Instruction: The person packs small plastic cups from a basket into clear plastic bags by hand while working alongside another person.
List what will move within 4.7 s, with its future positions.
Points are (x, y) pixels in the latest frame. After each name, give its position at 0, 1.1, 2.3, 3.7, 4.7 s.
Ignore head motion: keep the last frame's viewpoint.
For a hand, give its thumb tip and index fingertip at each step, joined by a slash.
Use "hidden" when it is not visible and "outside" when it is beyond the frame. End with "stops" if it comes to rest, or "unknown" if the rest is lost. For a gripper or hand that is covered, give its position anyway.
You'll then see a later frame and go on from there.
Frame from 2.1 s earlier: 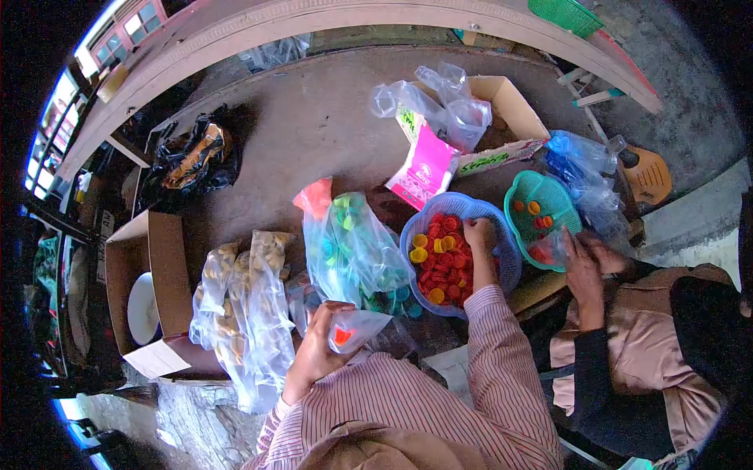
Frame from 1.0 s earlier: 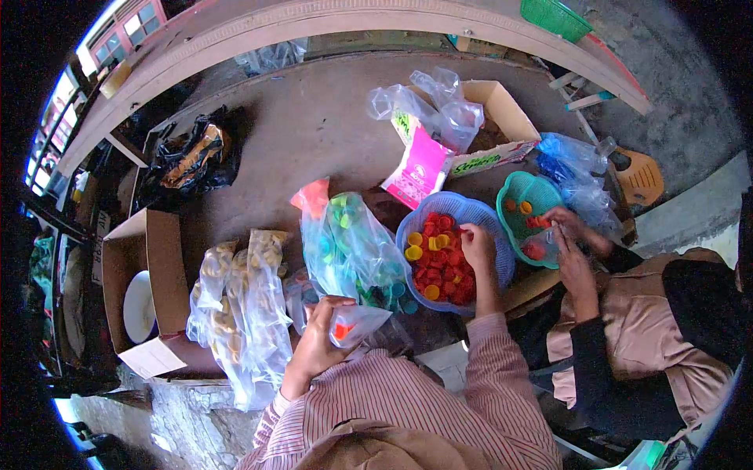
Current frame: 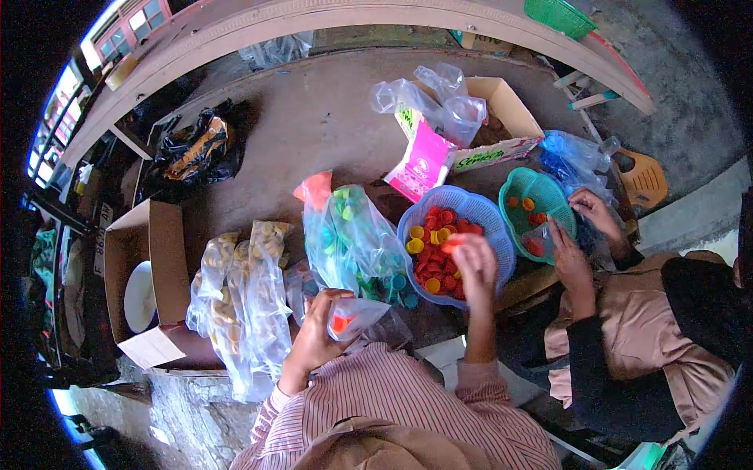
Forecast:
right hand: (453, 250)/(458, 238) (465, 235)/(468, 230) (451, 234)/(455, 229) (488, 248)/(484, 226) (470, 259)/(471, 239)

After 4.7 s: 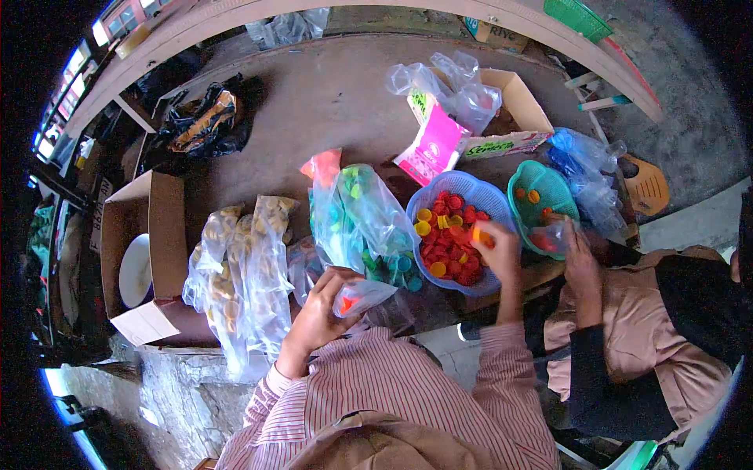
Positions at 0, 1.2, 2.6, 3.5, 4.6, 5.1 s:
small clear plastic bag: (360, 297) (355, 294) (346, 309) (366, 300) (367, 302) (363, 308)
small orange plastic cup: (481, 236) (344, 299) hidden hidden hidden hidden
small orange plastic cup: hidden hidden hidden hidden (459, 248) (393, 289)
right hand: (477, 244)/(479, 225) (455, 232)/(458, 228) (358, 305)/(362, 293) (456, 228)/(463, 227) (456, 252)/(465, 253) (396, 296)/(408, 285)

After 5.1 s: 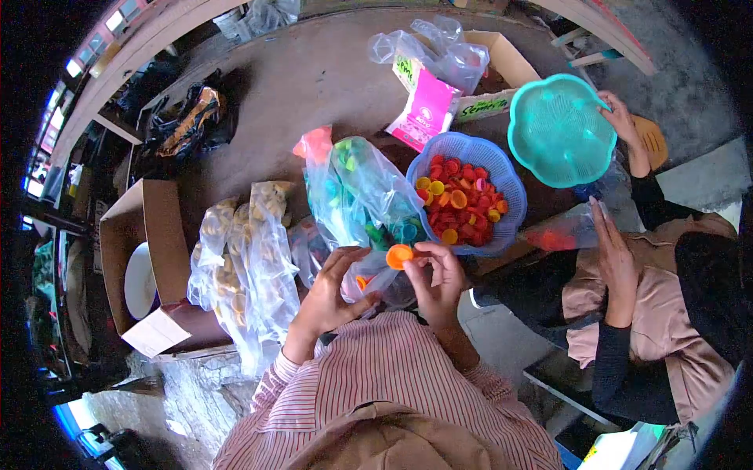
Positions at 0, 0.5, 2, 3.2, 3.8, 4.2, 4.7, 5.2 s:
small clear plastic bag: (372, 280) (361, 279) (370, 283) (365, 297) (363, 293) (355, 299) (364, 294) (364, 292)
small orange plastic cup: (400, 255) (359, 283) hidden hidden hidden hidden hidden hidden
small orange plastic cup: hidden hidden (472, 194) (472, 194) (468, 183) (355, 292) hidden hidden
left hand: (375, 298)/(367, 252) (369, 299)/(363, 256) (373, 304)/(363, 258) (344, 303)/(337, 295) (338, 289)/(337, 272) stops
right hand: (404, 263)/(416, 249) (371, 290)/(378, 274) (460, 213)/(459, 203) (481, 193)/(482, 190) (473, 179)/(477, 178) (366, 291)/(373, 284) (437, 242)/(440, 234) (475, 202)/(477, 189)

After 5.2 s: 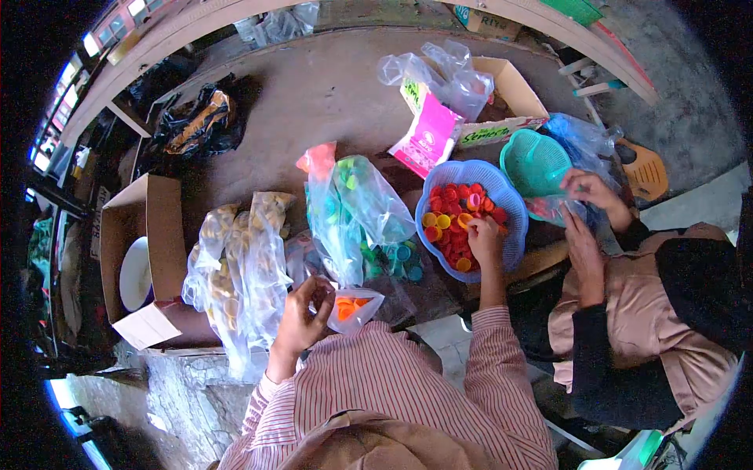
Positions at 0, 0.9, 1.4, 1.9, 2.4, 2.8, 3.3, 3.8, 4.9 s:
small orange plastic cup: (465, 220) (345, 298) (349, 293) (355, 291) hidden hidden hidden hidden hidden
left hand: (330, 299)/(328, 291) (330, 293)/(327, 288) (332, 290)/(328, 285) (337, 287)/(335, 283) (336, 287)/(334, 284) (338, 286)/(335, 281) (336, 285)/(333, 282) (338, 285)/(335, 282) (334, 291)/(330, 286)
right hand: (470, 228)/(473, 216) (432, 249)/(435, 243) (465, 226)/(470, 220) (450, 246)/(454, 238) (355, 301)/(357, 289) (459, 251)/(456, 242) (458, 252)/(459, 245) (457, 252)/(452, 241) (433, 257)/(438, 254)

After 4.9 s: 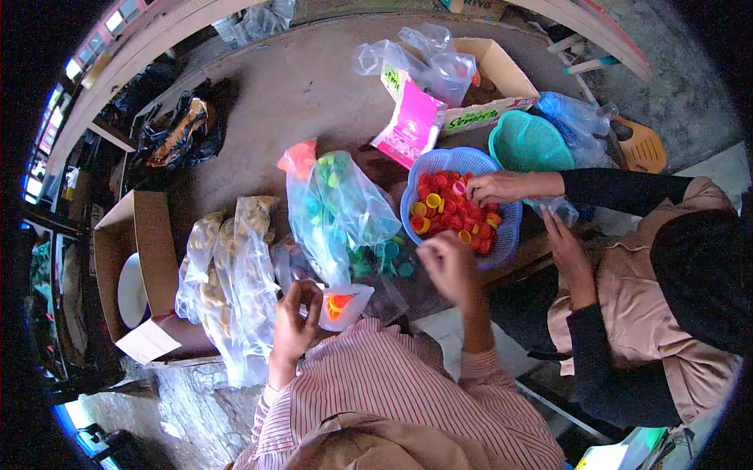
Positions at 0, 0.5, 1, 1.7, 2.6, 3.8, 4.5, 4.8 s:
small orange plastic cup: hidden hidden hidden hidden hidden hidden (494, 218) (341, 302)
right hand: (419, 255)/(425, 252) (458, 246)/(465, 223) (471, 228)/(476, 216) (461, 240)/(468, 231) (449, 226)/(449, 218) (470, 216)/(474, 208) (487, 222)/(496, 226) (359, 299)/(361, 293)

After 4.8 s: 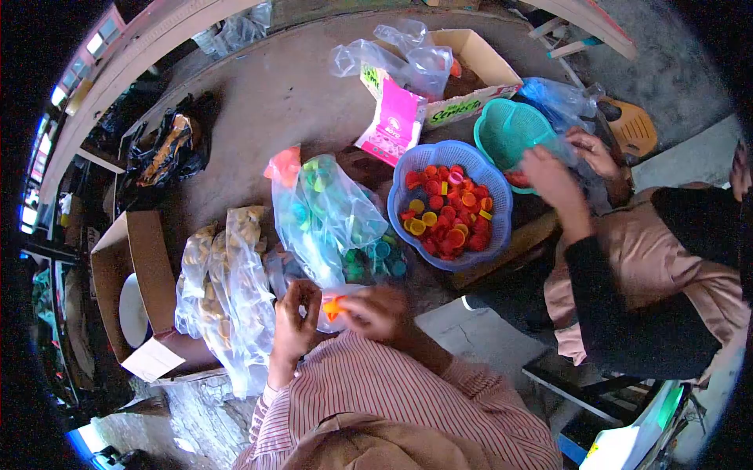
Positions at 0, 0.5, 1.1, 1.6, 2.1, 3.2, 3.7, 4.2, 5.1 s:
small orange plastic cup: (454, 239) (454, 239) (454, 239) (438, 242) (427, 240) hidden hidden hidden hidden
small orange plastic cup: hidden hidden hidden hidden hidden hidden (431, 238) (326, 314) hidden
right hand: (350, 302)/(352, 296) (448, 238)/(450, 230) (447, 240)/(455, 220) (436, 241)/(447, 234) (432, 239)/(440, 241) (438, 187)/(432, 184) (443, 238)/(440, 224) (354, 310)/(345, 299) (464, 203)/(465, 182)

